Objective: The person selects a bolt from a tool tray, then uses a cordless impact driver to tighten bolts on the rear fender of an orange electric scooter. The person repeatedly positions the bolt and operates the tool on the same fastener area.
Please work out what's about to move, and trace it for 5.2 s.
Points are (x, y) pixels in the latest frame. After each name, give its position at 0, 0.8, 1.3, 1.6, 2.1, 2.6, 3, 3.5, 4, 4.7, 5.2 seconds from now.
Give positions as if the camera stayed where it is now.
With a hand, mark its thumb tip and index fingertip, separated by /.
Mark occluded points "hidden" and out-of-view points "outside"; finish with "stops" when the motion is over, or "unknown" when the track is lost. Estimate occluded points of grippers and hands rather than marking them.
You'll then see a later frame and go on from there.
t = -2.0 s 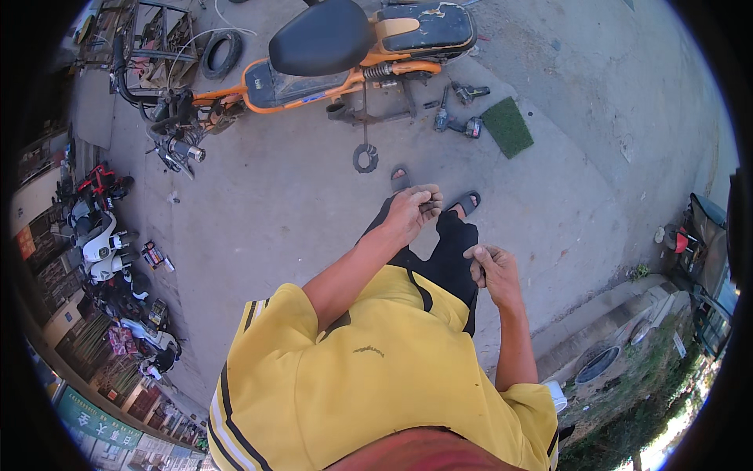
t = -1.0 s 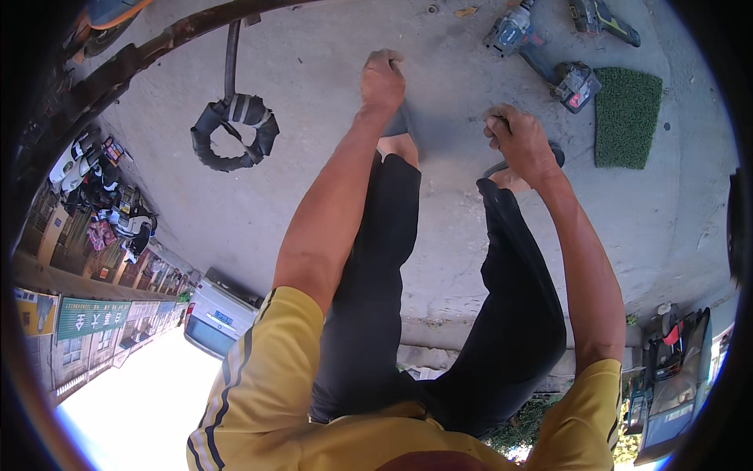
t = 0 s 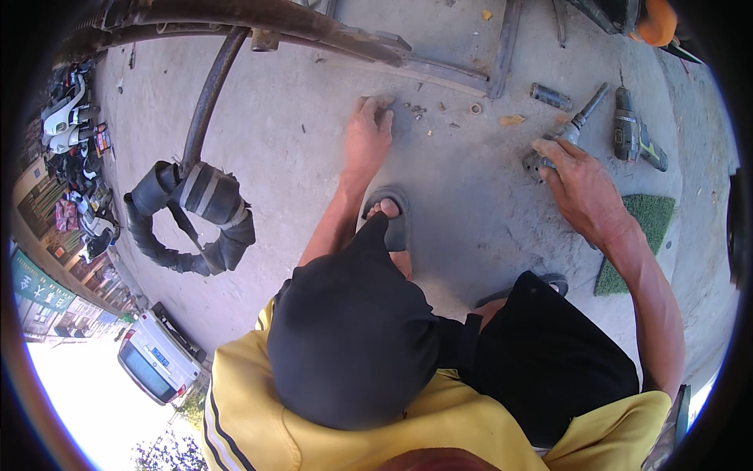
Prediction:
grey and green cordless drill: (631, 133) (631, 133) (631, 133) (621, 127) (636, 145) (625, 220) (616, 218) (583, 223) (579, 119) (544, 67) (533, 51)
small metal bolt: hidden hidden (535, 98) (547, 96) (535, 110) (542, 84) (535, 79) (535, 81) outside outside hidden
left hand: (388, 114)/(387, 102) (446, 106)/(447, 98) (538, 104)/(529, 93) (542, 106)/(543, 89) (531, 114)/(533, 100) (528, 75)/(540, 71) (516, 68)/(535, 69) (519, 69)/(535, 71) outside outside outside
right hand: (550, 173)/(544, 150) (591, 162)/(597, 137) (645, 158)/(652, 119) (639, 157)/(642, 118) (623, 177)/(635, 150) (582, 242)/(599, 207) (575, 248)/(600, 188) (590, 242)/(614, 174) (574, 153)/(612, 93) (511, 83)/(575, 50) (499, 67)/(560, 34)

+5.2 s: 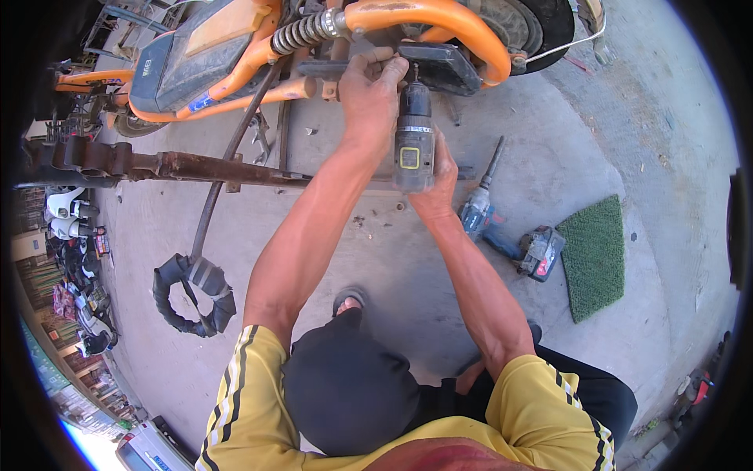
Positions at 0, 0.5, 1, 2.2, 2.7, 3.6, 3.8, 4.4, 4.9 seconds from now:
grey and green cordless drill: (414, 144) (376, 149) (382, 166) (401, 173) (393, 169) (400, 161) (398, 162) (399, 157) (397, 164)
left hand: (403, 62)/(394, 55) (386, 43)/(374, 42) (380, 58)/(373, 65) (383, 53)/(377, 42) (388, 46)/(381, 35) (390, 45)/(391, 38) (387, 46)/(389, 44) stops
right hand: (391, 167)/(429, 119) (382, 169)/(408, 120) (399, 172)/(415, 124) (383, 175)/(409, 132) (385, 171)/(409, 139) (402, 169)/(428, 135) (398, 177)/(429, 149) (392, 173)/(423, 127) (380, 176)/(409, 145)

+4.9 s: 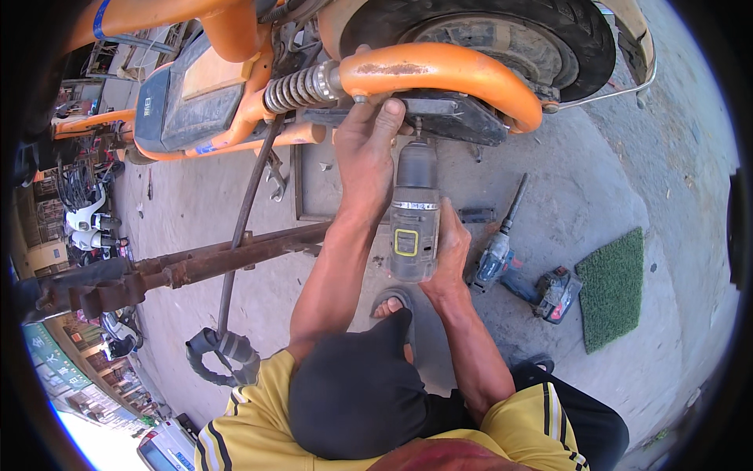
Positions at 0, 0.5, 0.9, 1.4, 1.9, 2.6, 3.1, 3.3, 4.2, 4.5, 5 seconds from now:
grey and green cordless drill: (414, 219) (412, 214) (455, 235) (516, 215) (526, 228) (503, 229) (499, 223) (499, 226) (498, 226) (495, 223) (491, 225)
left hand: (397, 100)/(401, 90) (397, 99)/(400, 85) (447, 140)/(385, 86) (450, 136)/(388, 92) (376, 247)/(377, 241) (389, 256)/(389, 244) (379, 268)/(373, 258) (388, 266)/(383, 258) (377, 265)/(376, 259) (365, 263)/(364, 255) (356, 249)/(356, 243)
right hand: (396, 239)/(426, 204) (393, 240)/(425, 199) (450, 246)/(481, 204) (485, 242)/(512, 211) (487, 240)/(497, 234) (468, 244)/(483, 233) (467, 241)/(479, 241) (466, 241)/(479, 240) (463, 242)/(477, 236) stops

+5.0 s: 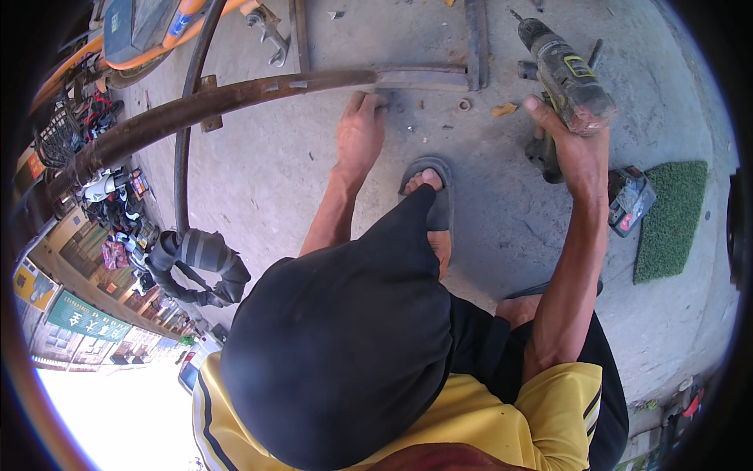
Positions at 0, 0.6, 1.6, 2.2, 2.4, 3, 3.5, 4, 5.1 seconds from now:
grey and green cordless drill: (569, 82) (561, 93) (548, 106) (550, 114) (549, 123) (540, 119) (535, 120) (536, 81) (541, 97)
small metal bolt: hidden (413, 91) (411, 74) (416, 64) (414, 64) (426, 21) outside outside outside
left hand: (380, 110)/(380, 102) (400, 92)/(409, 80) (398, 77)/(405, 63) (394, 63)/(410, 56) (394, 63)/(409, 57) (405, 21)/(421, 9) outside outside outside
right hand: (527, 99)/(543, 94) (516, 125)/(516, 93) (513, 158)/(506, 117) (509, 167)/(508, 123) (513, 170)/(514, 127) (490, 155)/(494, 117) (516, 117)/(546, 82) (531, 89)/(570, 50) (530, 99)/(564, 58)

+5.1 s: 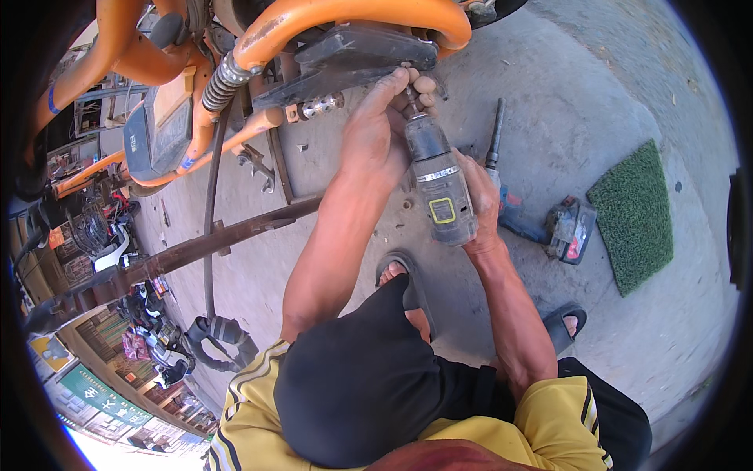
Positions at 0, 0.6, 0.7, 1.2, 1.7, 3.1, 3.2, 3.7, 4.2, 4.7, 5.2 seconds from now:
grey and green cordless drill: (440, 186) (514, 168) (514, 168) (504, 159) (486, 168) (456, 211) (450, 219) (459, 195) (464, 202) (459, 214) (441, 242)
small metal bolt: hidden hidden hidden hidden hidden (362, 196) (364, 195) (374, 174) (343, 164) (341, 169) (345, 172)
left hand: (398, 71)/(413, 74) (429, 151)/(432, 152) (425, 206)/(425, 206) (359, 218)/(354, 213) (365, 210)/(359, 211) (351, 199)/(355, 191) (354, 196)/(359, 189) (361, 175)/(368, 164) (314, 166)/(330, 159) (313, 167)/(334, 161) (323, 168)/(342, 165)
right hand: (434, 191)/(450, 146) (461, 178)/(478, 167) (466, 179)/(484, 160) (458, 175)/(479, 148) (443, 187)/(462, 156) (438, 254)/(437, 222) (442, 249)/(440, 218) (440, 243)/(431, 212) (427, 248)/(427, 217) (424, 254)/(425, 222) (434, 253)/(435, 210)

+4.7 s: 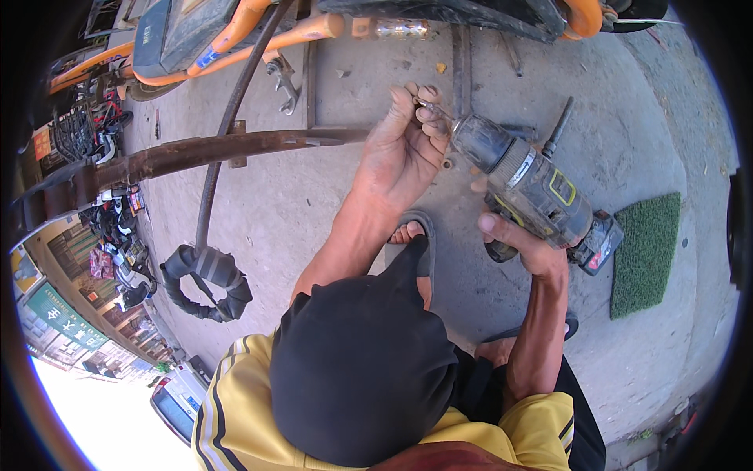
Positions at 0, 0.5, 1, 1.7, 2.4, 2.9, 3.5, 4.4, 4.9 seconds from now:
grey and green cordless drill: (529, 191) (503, 214) (515, 181) (510, 157) (507, 136) (498, 129) (481, 126) (483, 124) (475, 137)
small metal bolt: (418, 100) (424, 105) (492, 61) (530, 38) (530, 31) hidden hidden hidden hidden
left hand: (385, 87)/(413, 88) (402, 90)/(420, 96) (482, 44)/(494, 56) (526, 35)/(534, 44) (522, 29)/(535, 36) (516, 55)/(517, 24) (502, 19)/outside (482, 9)/outside outside
right hand: (482, 222)/(489, 187) (491, 223)/(506, 178) (490, 191)/(506, 161) (495, 158)/(524, 131) (469, 150)/(525, 110) (463, 145)/(519, 106) (482, 136)/(515, 102) (492, 138)/(525, 103) (475, 145)/(509, 106)

